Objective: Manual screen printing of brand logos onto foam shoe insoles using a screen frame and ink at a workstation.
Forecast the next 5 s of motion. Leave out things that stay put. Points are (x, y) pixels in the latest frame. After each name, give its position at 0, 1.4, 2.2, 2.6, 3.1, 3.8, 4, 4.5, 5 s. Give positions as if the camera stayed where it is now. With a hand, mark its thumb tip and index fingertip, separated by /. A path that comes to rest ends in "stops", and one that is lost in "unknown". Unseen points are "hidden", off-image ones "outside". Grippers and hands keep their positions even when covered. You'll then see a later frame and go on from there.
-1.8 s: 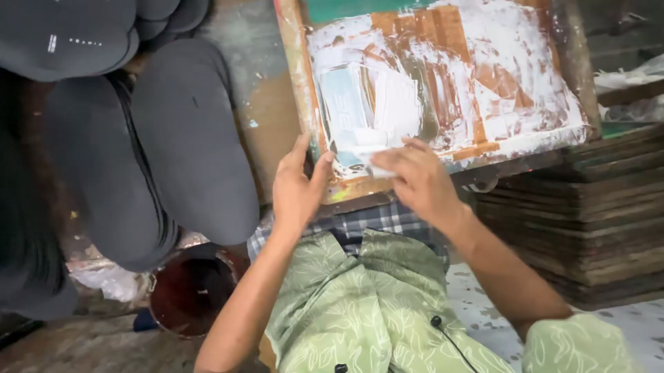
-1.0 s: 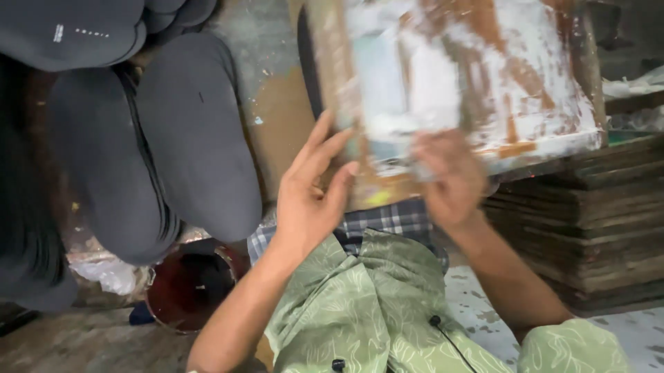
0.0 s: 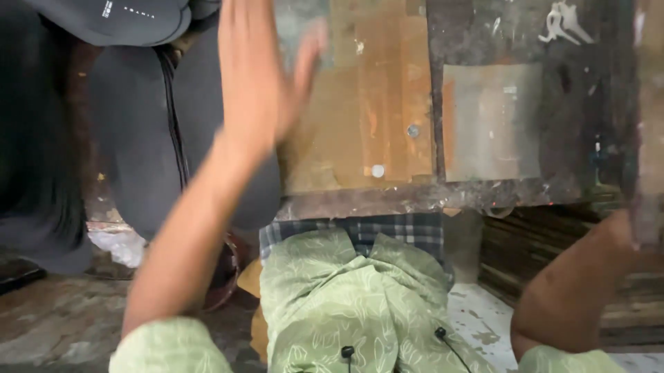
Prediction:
wooden screen printing frame: (648, 104) (595, 145) (585, 149) (584, 153) (596, 155) (486, 114) (491, 112) (492, 109) (573, 116)
small ink-covered squeegee: hidden outside outside outside outside (429, 175) (407, 121) (402, 186) (658, 145)
black foam insole: (202, 114) (380, 73) (382, 70) (386, 77) (390, 92) hidden hidden hidden (380, 82)
right hand: (646, 190)/(658, 165) outside outside outside outside (436, 185)/(426, 166) (415, 132)/(402, 117) (416, 202)/(402, 181) (653, 200)/outside

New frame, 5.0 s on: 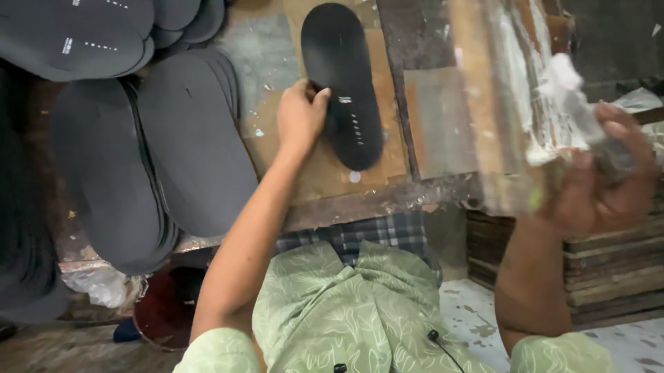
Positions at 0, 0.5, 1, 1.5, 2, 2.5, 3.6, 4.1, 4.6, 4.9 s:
wooden screen printing frame: (508, 93) (533, 104) (554, 113) (545, 131) (472, 97) (448, 103) (549, 103) (548, 118) (548, 132) (548, 141)
small ink-covered squeegee: (581, 109) (596, 102) (610, 95) (617, 123) (456, 153) (363, 108) (617, 109) (614, 114) (611, 119) (610, 122)
black foam insole: (195, 145) (195, 145) (235, 138) (347, 89) (338, 76) hidden (347, 93) (206, 31) stops
black foam insole: hidden hidden hidden (207, 148) (207, 148) (207, 148) (207, 148) (207, 148) (314, 124) (339, 87)

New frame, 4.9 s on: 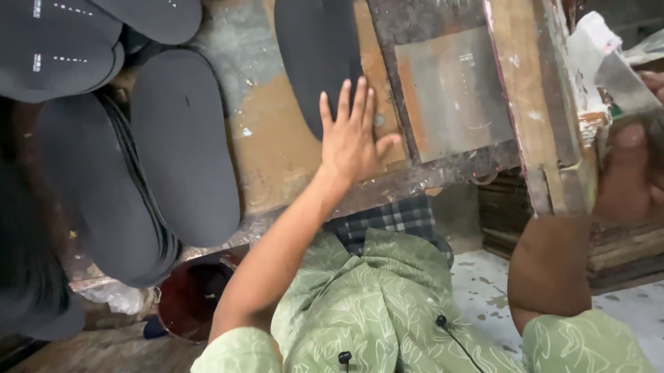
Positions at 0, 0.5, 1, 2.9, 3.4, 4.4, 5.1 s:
wooden screen printing frame: (545, 98) (468, 63) (427, 62) (545, 53) (527, 70) (534, 51) (521, 56)
small ink-covered squeegee: (614, 70) (476, 118) (345, 92) (602, 26) (599, 60) (595, 52) (592, 52)
black foam insole: (319, 60) outside stops
black foam insole: (185, 148) (185, 148) (185, 148) (192, 125) (318, 42) (323, 26) (325, 64)
left hand: (399, 138)/(369, 89) (353, 156)/(337, 100) (319, 162)/(299, 137) (242, 176)/(237, 167) (393, 118)/(369, 71) (388, 112)/(368, 62) (394, 178)/(379, 123)
right hand: (633, 123)/(628, 88) (485, 134)/(479, 109) (357, 105)/(342, 90) (625, 94)/(620, 75) (628, 109)/(656, 78) (615, 87)/(637, 59) (614, 90)/(635, 62)

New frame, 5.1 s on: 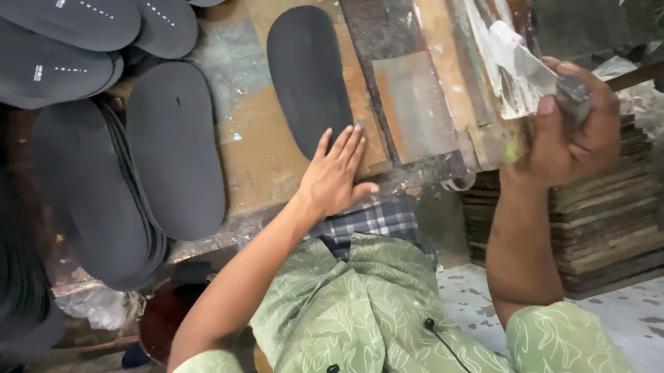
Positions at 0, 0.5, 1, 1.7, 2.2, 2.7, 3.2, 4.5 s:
wooden screen printing frame: (477, 73) (402, 79) (397, 77) (389, 64) (473, 63) (514, 56) (484, 82) (396, 81)
small ink-covered squeegee: (534, 67) (402, 105) (346, 133) (361, 157) (532, 69) (539, 45) (534, 64) (347, 150)
black foam insole: (309, 85) hidden hidden (256, 79) (309, 85) (37, 70) stops
black foam insole: (175, 151) (175, 151) (175, 151) (175, 151) (175, 151) (175, 151) (294, 100) hidden
left hand: (378, 189)/(361, 138) (299, 165)/(291, 146) (312, 179)/(280, 155) (313, 175)/(296, 143) (289, 91)/(277, 85) (207, 175)/(137, 153) (353, 181)/(331, 140) (304, 169)/(277, 148)
right hand: (556, 98)/(568, 75) (407, 118)/(400, 97) (351, 141)/(339, 125) (376, 162)/(353, 147) (550, 114)/(558, 91) (553, 123)/(541, 116) (558, 101)/(566, 84) (353, 156)/(339, 142)

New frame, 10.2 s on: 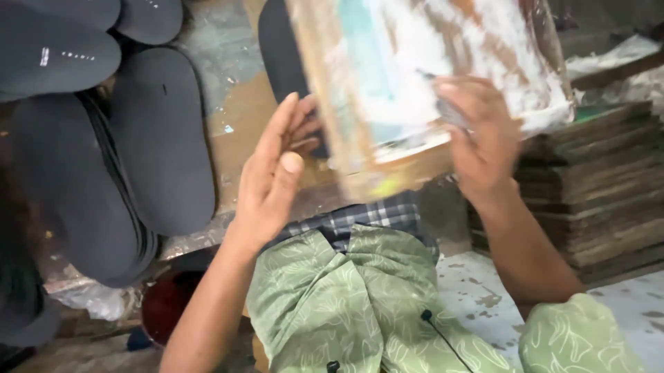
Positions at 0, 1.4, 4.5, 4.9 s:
wooden screen printing frame: (425, 62) (386, 45) hidden hidden
small ink-covered squeegee: (446, 104) (330, 144) hidden hidden
left hand: (301, 151)/(296, 104) (305, 156)/(275, 131) (364, 101)/(351, 62) (347, 134)/(354, 107)
right hand: (462, 109)/(456, 79) (352, 153)/(330, 136) unknown

